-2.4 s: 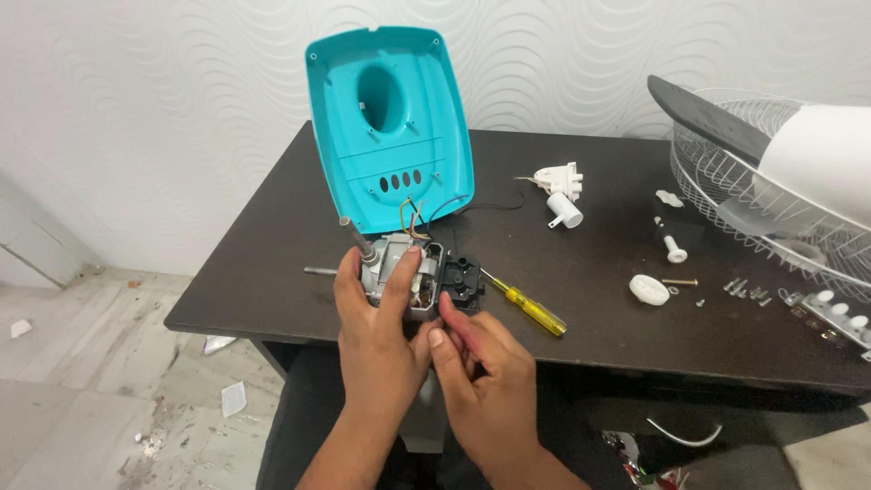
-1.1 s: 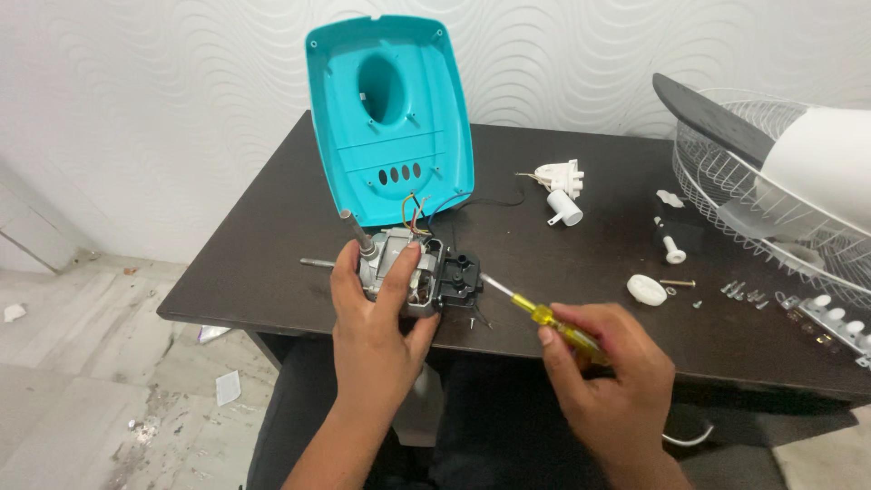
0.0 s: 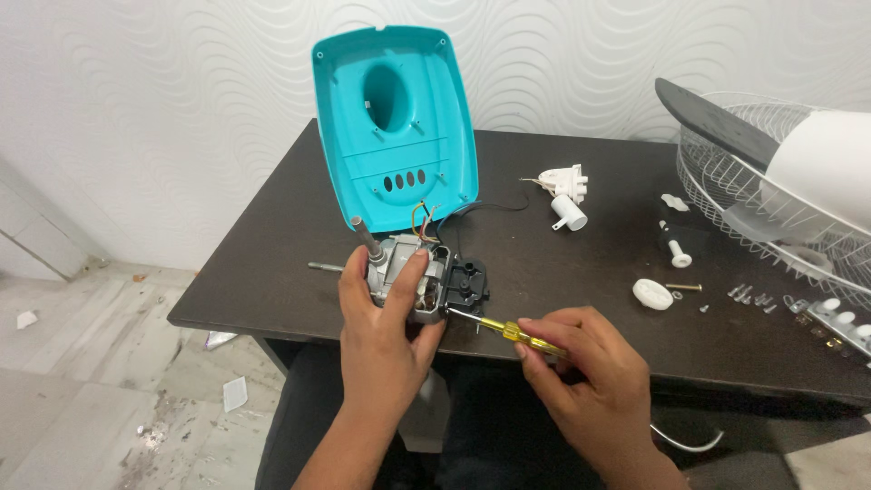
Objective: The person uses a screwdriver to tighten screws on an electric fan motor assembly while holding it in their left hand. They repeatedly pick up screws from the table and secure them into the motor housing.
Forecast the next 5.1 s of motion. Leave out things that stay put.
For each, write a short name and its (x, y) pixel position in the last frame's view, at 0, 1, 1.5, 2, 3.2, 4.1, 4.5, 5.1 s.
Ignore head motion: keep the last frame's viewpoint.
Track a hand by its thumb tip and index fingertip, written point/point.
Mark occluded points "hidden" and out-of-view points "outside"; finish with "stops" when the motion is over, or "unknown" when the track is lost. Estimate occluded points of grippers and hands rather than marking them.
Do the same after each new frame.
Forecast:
right hand: (522, 349)/(525, 325) (519, 341)/(523, 322) (523, 337)/(521, 315) (523, 344)/(526, 328) (528, 336)/(510, 330) (523, 351)/(541, 334) (536, 343)/(541, 345) (547, 334)/(549, 365)

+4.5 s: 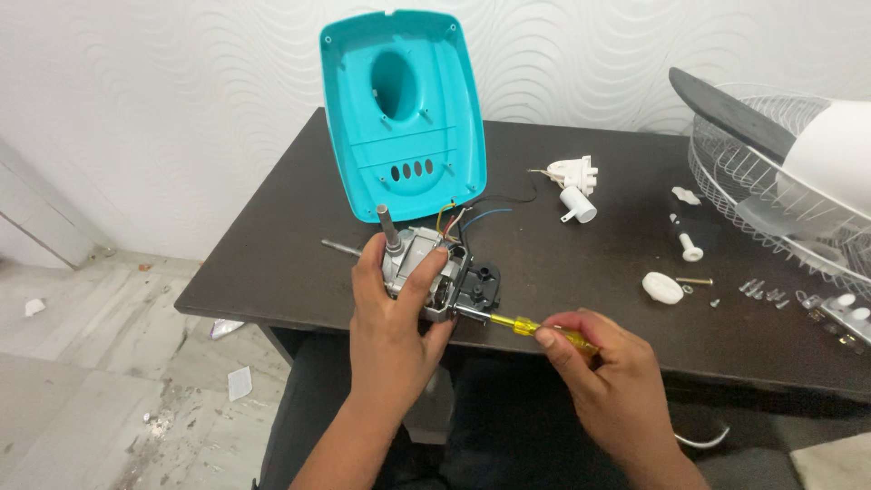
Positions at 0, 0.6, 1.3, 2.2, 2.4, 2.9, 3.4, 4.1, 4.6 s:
right hand: (545, 335)/(550, 337) (556, 327)/(556, 357) (549, 339)/(559, 317) (546, 317)/(544, 340) (548, 340)/(551, 321) (544, 336)/(535, 332) (541, 334)/(536, 334) (543, 336)/(536, 335) (541, 342)/(537, 331)

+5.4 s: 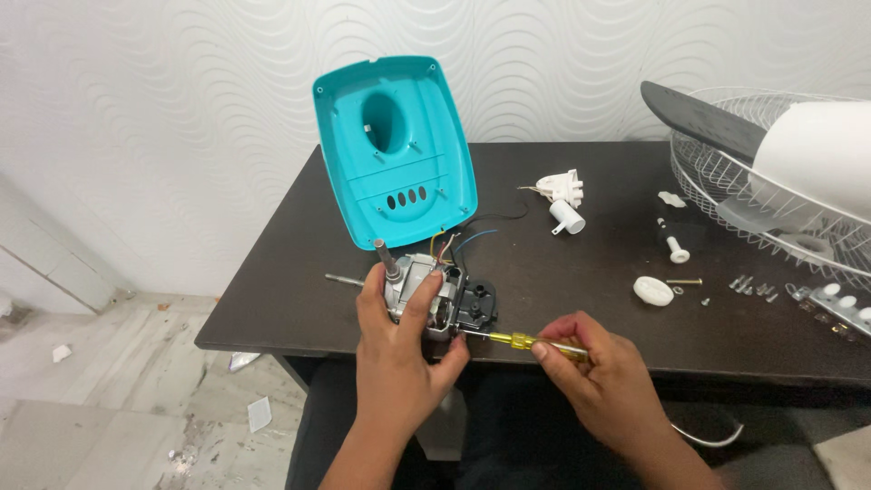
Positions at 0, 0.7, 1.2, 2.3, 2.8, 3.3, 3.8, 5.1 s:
right hand: (534, 346)/(547, 341) (554, 341)/(553, 350) (549, 342)/(550, 345) (541, 354)/(548, 345) (542, 350)/(558, 330) (542, 356)/(551, 337) (534, 355)/(545, 328) (558, 322)/(548, 338)

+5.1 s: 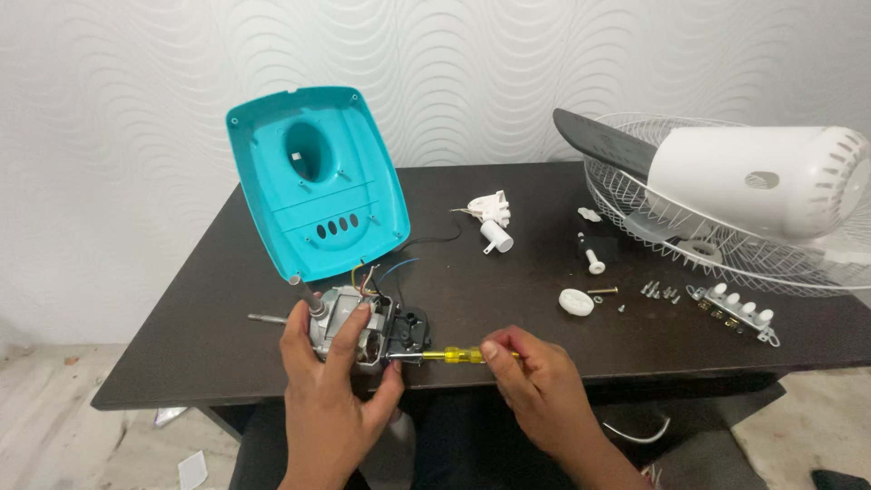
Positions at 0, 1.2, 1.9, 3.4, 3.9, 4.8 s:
yellow-handled screwdriver: (453, 355) (451, 359) (455, 359) (470, 315) stops
right hand: (488, 345)/(480, 361) (469, 375)/(478, 358) (469, 374)/(479, 355) (473, 322)/(489, 310) (392, 394)/(396, 362) (384, 378)/(385, 355)

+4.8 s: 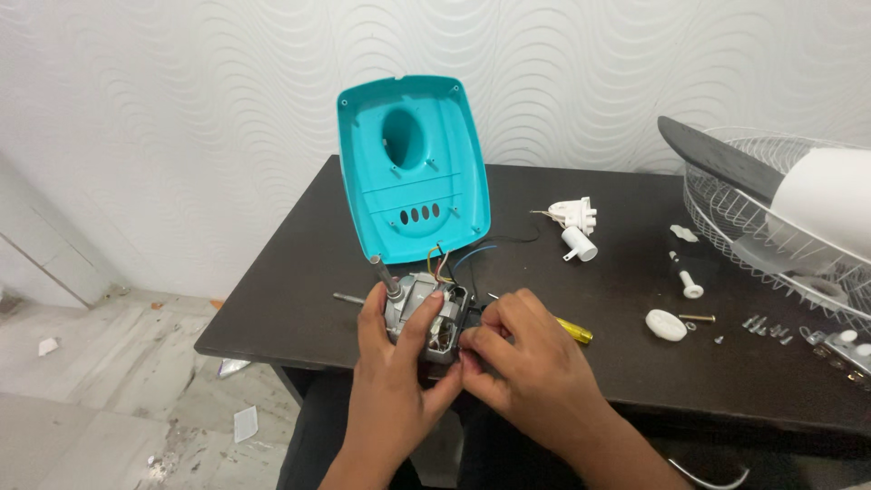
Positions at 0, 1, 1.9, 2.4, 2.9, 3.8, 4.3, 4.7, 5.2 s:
small silver screw: hidden hidden hidden hidden hidden hidden (509, 358) (489, 352) hidden
left hand: (463, 365)/(436, 292) (455, 359)/(428, 287) (452, 354)/(421, 288) (450, 357)/(417, 291) (448, 359)/(417, 288) (456, 361)/(423, 289) stops
right hand: (464, 364)/(468, 341) (463, 361)/(470, 338) outside (749, 340)/(760, 337) (748, 343)/(769, 328) (574, 373)/(583, 366) (512, 367)/(513, 353) (493, 364)/(496, 349) (459, 354)/(463, 334)

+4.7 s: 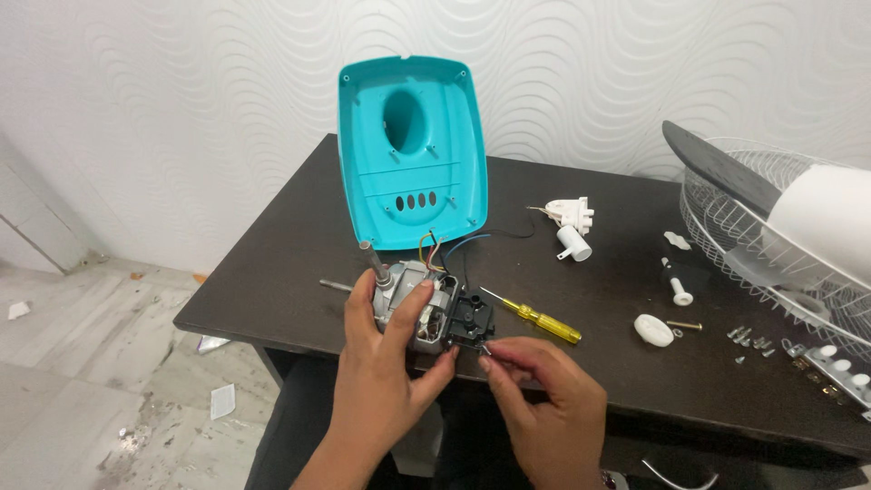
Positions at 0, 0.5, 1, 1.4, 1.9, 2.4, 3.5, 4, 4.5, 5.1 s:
yellow-handled screwdriver: (531, 314) (531, 314) (531, 314) (531, 314) (529, 312) (541, 363) (507, 360) (519, 352) (522, 371) (527, 362)
small silver screw: (485, 350) hidden hidden hidden (446, 335) (446, 335) (445, 330) (451, 335) (454, 342) (455, 342)
left hand: (451, 354)/(424, 280) (452, 358)/(426, 282) (451, 357)/(428, 280) (451, 359)/(426, 280) (450, 351)/(426, 282) (449, 347)/(426, 278) (449, 350)/(428, 278) (451, 351)/(439, 284) (473, 367)/(442, 291) (473, 366)/(446, 297)
right hand: (488, 363)/(492, 347) (454, 350)/(460, 330) (459, 347)/(463, 330) (450, 360)/(455, 335) (522, 328)/(534, 299) (541, 371)/(546, 357) (524, 364)/(517, 361) (525, 364)/(529, 355) (524, 379)/(536, 372) (530, 376)/(546, 358)

